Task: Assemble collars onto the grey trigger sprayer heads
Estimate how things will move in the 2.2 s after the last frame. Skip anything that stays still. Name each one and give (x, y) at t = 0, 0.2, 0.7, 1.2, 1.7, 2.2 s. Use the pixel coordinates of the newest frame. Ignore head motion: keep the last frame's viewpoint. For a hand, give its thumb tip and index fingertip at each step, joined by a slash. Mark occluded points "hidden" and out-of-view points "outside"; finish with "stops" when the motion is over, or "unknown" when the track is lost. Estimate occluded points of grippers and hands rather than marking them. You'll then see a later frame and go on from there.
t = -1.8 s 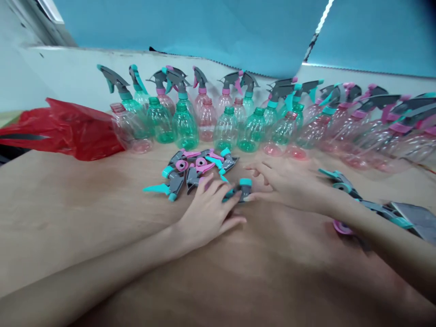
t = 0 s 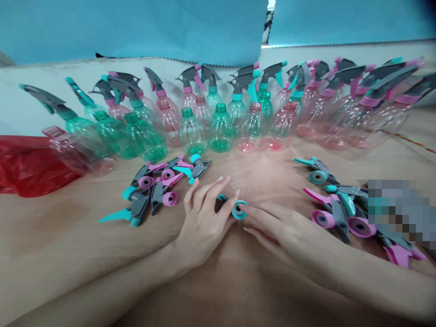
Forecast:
grey sprayer head with teal collar and trigger: (232, 207) (231, 203) (231, 206) (225, 211) (226, 215) (224, 218)
left hand: (234, 209)/(239, 195) (229, 204)/(239, 191) (236, 214)/(241, 201) (228, 214)/(238, 203) (243, 223)/(241, 208) (241, 234)/(242, 215)
right hand: (253, 229)/(237, 211) (249, 233)/(235, 208) (248, 224)/(240, 207) (242, 233)/(232, 212) (244, 224)/(236, 211) (241, 230)/(237, 214)

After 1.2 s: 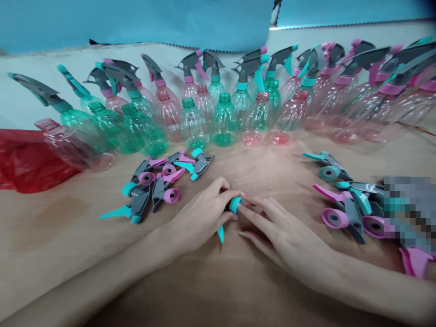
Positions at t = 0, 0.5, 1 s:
left hand: (233, 212)/(243, 200) (249, 221)/(246, 205) (247, 233)/(247, 213)
right hand: (247, 231)/(236, 209) (250, 223)/(241, 208) (247, 228)/(242, 212)

